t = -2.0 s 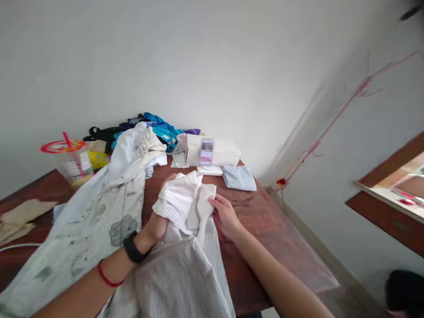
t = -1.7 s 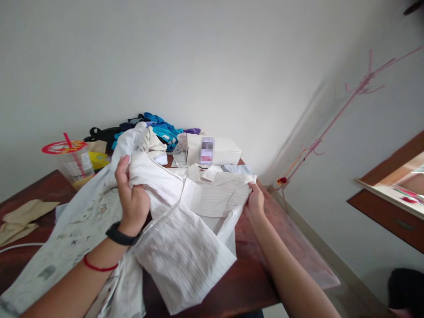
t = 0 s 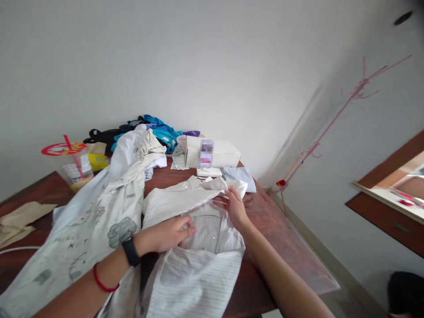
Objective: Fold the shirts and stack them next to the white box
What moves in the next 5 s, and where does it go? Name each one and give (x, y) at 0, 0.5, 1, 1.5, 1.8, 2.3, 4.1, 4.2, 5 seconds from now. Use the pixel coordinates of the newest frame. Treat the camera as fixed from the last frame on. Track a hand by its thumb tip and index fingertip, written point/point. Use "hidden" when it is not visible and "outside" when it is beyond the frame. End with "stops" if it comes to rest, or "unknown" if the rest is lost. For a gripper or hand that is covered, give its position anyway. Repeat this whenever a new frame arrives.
white striped shirt: (197, 243) (198, 243) (195, 243) (194, 247) (194, 247) (193, 245) (214, 241) (215, 241) (216, 248)
left hand: (198, 227)/(195, 238) (186, 201)/(189, 209) unknown
right hand: (225, 189)/(224, 193) (237, 184)/(238, 188) (201, 220)/(195, 210) (190, 228)/(186, 206) (187, 231)/(181, 217) (199, 204)/(200, 185) (260, 260)/(267, 268) (270, 259)/(278, 266) outside

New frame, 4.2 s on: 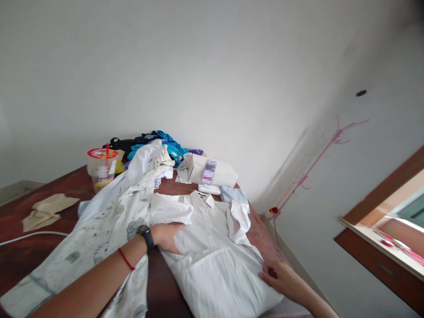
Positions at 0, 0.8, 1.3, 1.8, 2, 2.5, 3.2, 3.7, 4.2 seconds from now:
white striped shirt: (212, 252) (215, 255) (217, 257) (213, 262) (206, 262) (181, 262) (191, 258) stops
left hand: (180, 257)/(191, 226) (198, 267)/(205, 259) (191, 299)/(209, 269) (200, 232)/(205, 229) (185, 196)/(193, 197) (181, 192)/(185, 199) (192, 215)/(192, 216) (191, 203)/(193, 218) (197, 227)/(196, 216)
right hand: (259, 276)/(267, 284) outside (243, 251)/(246, 237) (242, 222)/(241, 222) (223, 218)/(219, 217) (214, 231)/(216, 223) (215, 216)/(215, 214) (187, 210)/(184, 218) (207, 212)/(196, 225)

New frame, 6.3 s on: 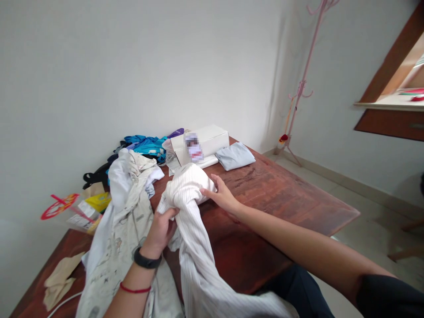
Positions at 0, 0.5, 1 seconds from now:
right hand: (202, 190)/(209, 174) (200, 198)/(203, 200) (201, 194)/(204, 190)

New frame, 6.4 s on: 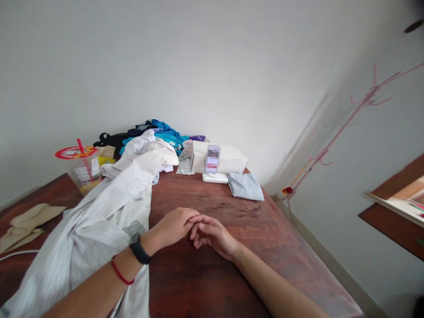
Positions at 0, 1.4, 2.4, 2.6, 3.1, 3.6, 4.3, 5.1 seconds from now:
left hand: (195, 221)/(199, 228) (192, 218)/(201, 219) (193, 219)/(201, 221) (192, 217)/(200, 218) (189, 209)/(194, 210) (191, 210)/(194, 210) stops
right hand: (199, 226)/(191, 223) (200, 223)/(190, 220) (198, 225)/(189, 219) (198, 226)/(189, 218) (197, 228)/(189, 213) (199, 224)/(190, 214) (229, 203)/(230, 196) (234, 196)/(237, 190)

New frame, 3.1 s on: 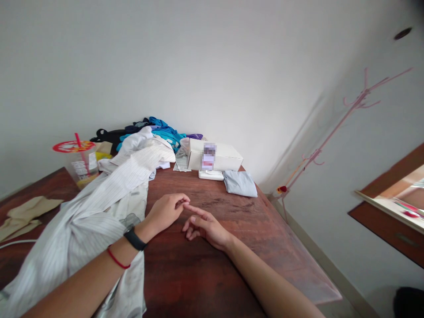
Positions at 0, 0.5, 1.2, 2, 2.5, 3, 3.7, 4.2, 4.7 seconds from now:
light blue shirt: (240, 183) (240, 183) (240, 183) (241, 182) (229, 200) (222, 200) (208, 201) (199, 211) (201, 215)
left hand: (184, 203)/(189, 204) (186, 204)/(189, 204) (188, 204)/(189, 204) (189, 204)/(188, 205) (190, 202)/(189, 204) (188, 202)/(188, 203) (175, 185)/(179, 182) (175, 181)/(187, 188) (175, 180)/(190, 192)
right hand: (191, 219)/(184, 207) (193, 216)/(185, 208) (224, 199)/(225, 192) (229, 193)/(231, 187) (204, 207)/(199, 199) (222, 195)/(225, 188) (235, 188)/(223, 197) (233, 190)/(226, 204) (238, 183)/(235, 193)

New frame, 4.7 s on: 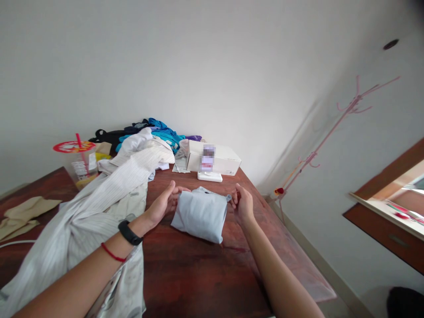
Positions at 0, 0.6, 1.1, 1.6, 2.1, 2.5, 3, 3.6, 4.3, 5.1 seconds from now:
light blue shirt: (201, 215) (193, 256) (193, 260) (185, 258) (186, 256) (186, 256) (186, 255) (186, 255) (187, 254) (183, 252)
left hand: (175, 180)/(190, 192) (185, 189)/(194, 202) (186, 215)/(202, 233) (192, 198)/(195, 204) (192, 200)/(194, 204) (196, 208)/(197, 205) (196, 216)/(199, 204) (192, 214)/(198, 205) (185, 201)/(192, 195) unknown
right hand: (236, 184)/(234, 193) (214, 194)/(213, 199) (207, 205)/(207, 198) (207, 205)/(207, 197) (209, 200)/(209, 196) (208, 206)/(201, 190) (205, 214)/(191, 200) (206, 212)/(192, 202) (214, 194)/(210, 196) (196, 221)/(195, 215)

